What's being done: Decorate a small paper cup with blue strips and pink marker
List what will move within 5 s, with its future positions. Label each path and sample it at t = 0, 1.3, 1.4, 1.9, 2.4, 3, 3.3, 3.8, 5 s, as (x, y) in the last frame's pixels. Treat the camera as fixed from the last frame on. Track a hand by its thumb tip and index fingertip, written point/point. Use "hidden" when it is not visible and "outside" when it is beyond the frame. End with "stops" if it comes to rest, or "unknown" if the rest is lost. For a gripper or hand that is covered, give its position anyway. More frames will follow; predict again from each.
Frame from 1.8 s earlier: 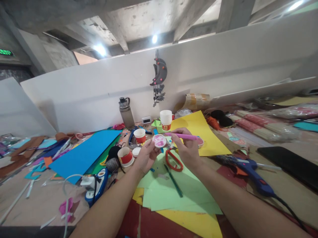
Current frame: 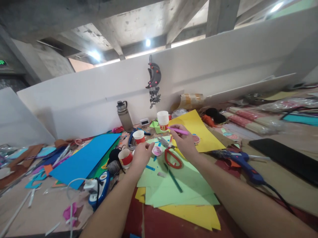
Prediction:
pink marker: (180, 131) (149, 142) (150, 143) (150, 143) (150, 143) (152, 142) (161, 148) (162, 150) (164, 140)
translucent marker cap: (161, 175) (161, 175) (161, 175) (161, 175) (161, 175) (167, 144) (170, 130) (166, 137) hidden
left hand: (156, 143)/(153, 149) (151, 138)/(152, 137) (152, 138)/(152, 138) (153, 139)/(153, 140) (152, 138)/(153, 138) (155, 140)/(155, 141) (165, 147)/(166, 146) (167, 148)/(167, 149) (164, 144)/(161, 144)
right hand: (171, 130)/(170, 128) (173, 132)/(172, 134) (173, 132)/(172, 134) (177, 134)/(175, 135) (170, 144)/(170, 146) (163, 149)/(161, 149) (170, 130)/(171, 129) (166, 135)/(167, 134) (163, 136)/(163, 140)

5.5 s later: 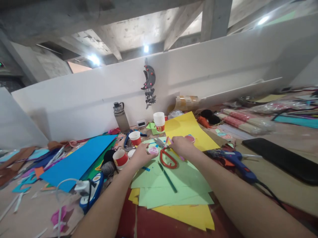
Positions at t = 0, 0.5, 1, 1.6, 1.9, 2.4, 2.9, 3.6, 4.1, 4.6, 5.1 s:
small decorated paper cup base: (153, 151) (152, 142) (148, 143) (149, 144) (149, 142) (147, 141) (141, 138) (139, 137) (132, 134) stops
scissors with red and yellow handles: (166, 153) (166, 153) (166, 153) (166, 153) (166, 153) (165, 150) (163, 141) (161, 142) (159, 147) stops
left hand: (157, 154)/(153, 146) (154, 145)/(154, 142) (154, 146)/(149, 139) (156, 146)/(152, 140) (154, 145)/(151, 139) (149, 142)/(149, 138) (139, 139)/(142, 136) (137, 136)/(139, 134) (128, 132)/(131, 131) (131, 135)/(131, 130) (131, 136)/(132, 127)
right hand: (170, 146)/(172, 146) (171, 145)/(174, 144) (174, 148)/(173, 144) (170, 138)/(172, 137) (167, 141)/(169, 143) (168, 155)/(169, 147) (164, 147)/(161, 142) (160, 140)/(162, 141) (159, 147)/(160, 148) (158, 150)/(159, 153) (158, 150)/(157, 151)

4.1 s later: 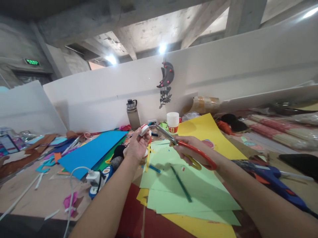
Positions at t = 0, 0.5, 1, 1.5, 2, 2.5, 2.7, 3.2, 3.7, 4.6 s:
scissors with red and yellow handles: (181, 145) (177, 147) (177, 147) (177, 148) (177, 148) (176, 148) (175, 147) (175, 148) (174, 149) (172, 150)
right hand: (173, 147)/(174, 148) (172, 149)/(173, 153) (172, 150)/(170, 151) (173, 150)/(170, 152) (172, 151)/(171, 154) (172, 152)/(171, 154) (171, 152)/(170, 154) (169, 151)/(170, 155) (167, 152)/(168, 154) (170, 152)/(168, 156)

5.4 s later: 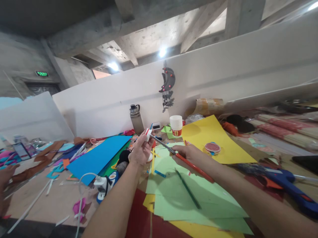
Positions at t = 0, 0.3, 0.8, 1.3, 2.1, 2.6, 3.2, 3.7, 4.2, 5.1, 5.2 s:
small decorated paper cup base: (148, 134) (148, 135) (148, 134) (146, 134) (152, 141) (153, 142) (153, 139) (150, 137) (149, 139) stops
scissors with red and yellow handles: (177, 155) (177, 155) (177, 154) (177, 157) (180, 144) stops
left hand: (145, 135)/(147, 130) (144, 135)/(147, 130) (145, 135)/(147, 130) (143, 133)/(145, 130) (148, 133)/(153, 135) (147, 132)/(153, 137) (155, 138)/(155, 135) (153, 137)/(152, 132) (151, 136)/(151, 133) (153, 139)/(154, 137) (153, 139)/(154, 136)
right hand: (175, 156)/(173, 160) (176, 157)/(173, 160) (175, 156)/(172, 160) (172, 158)/(168, 153) (187, 147)/(178, 139) (185, 149)/(177, 142) (186, 147)/(179, 140) stops

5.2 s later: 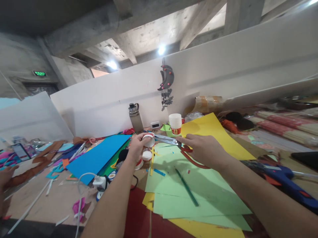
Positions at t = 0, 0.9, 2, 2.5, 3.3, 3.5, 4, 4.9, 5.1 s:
small decorated paper cup base: (149, 139) (160, 143) (170, 152) (150, 140) stops
left hand: (152, 137)/(153, 135) (164, 141)/(164, 139) (175, 151)/(175, 148) (152, 135)/(153, 135) stops
right hand: (187, 145)/(176, 139) (178, 143)/(177, 130) (176, 148)/(172, 134) (185, 147)/(176, 139) (186, 147)/(175, 140) (185, 147)/(175, 140) (185, 147)/(175, 140) (187, 150)/(176, 142) (185, 150)/(176, 144)

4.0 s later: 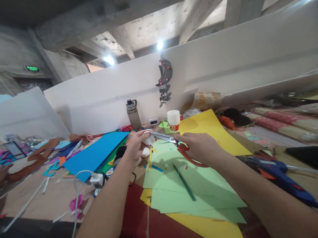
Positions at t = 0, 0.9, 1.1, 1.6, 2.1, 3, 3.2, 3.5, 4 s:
small decorated paper cup base: (148, 138) (147, 138) (148, 138) (147, 138) (147, 138) (144, 131) stops
scissors with red and yellow handles: (177, 142) (176, 144) (176, 144) (176, 142) (176, 143) (176, 153) stops
left hand: (151, 133)/(153, 132) (150, 134)/(153, 132) (150, 134)/(153, 132) (150, 135)/(153, 131) (149, 135)/(152, 132) (147, 134)/(145, 125) (147, 134)/(145, 125) (151, 134)/(147, 125) (145, 128)/(145, 124)
right hand: (183, 143)/(173, 137) (184, 146)/(174, 138) (183, 147)/(174, 140) (185, 144)/(173, 137) (188, 145)/(173, 138) (170, 154)/(172, 158) (171, 154)/(173, 159) (172, 153)/(174, 159) (174, 153)/(169, 152)

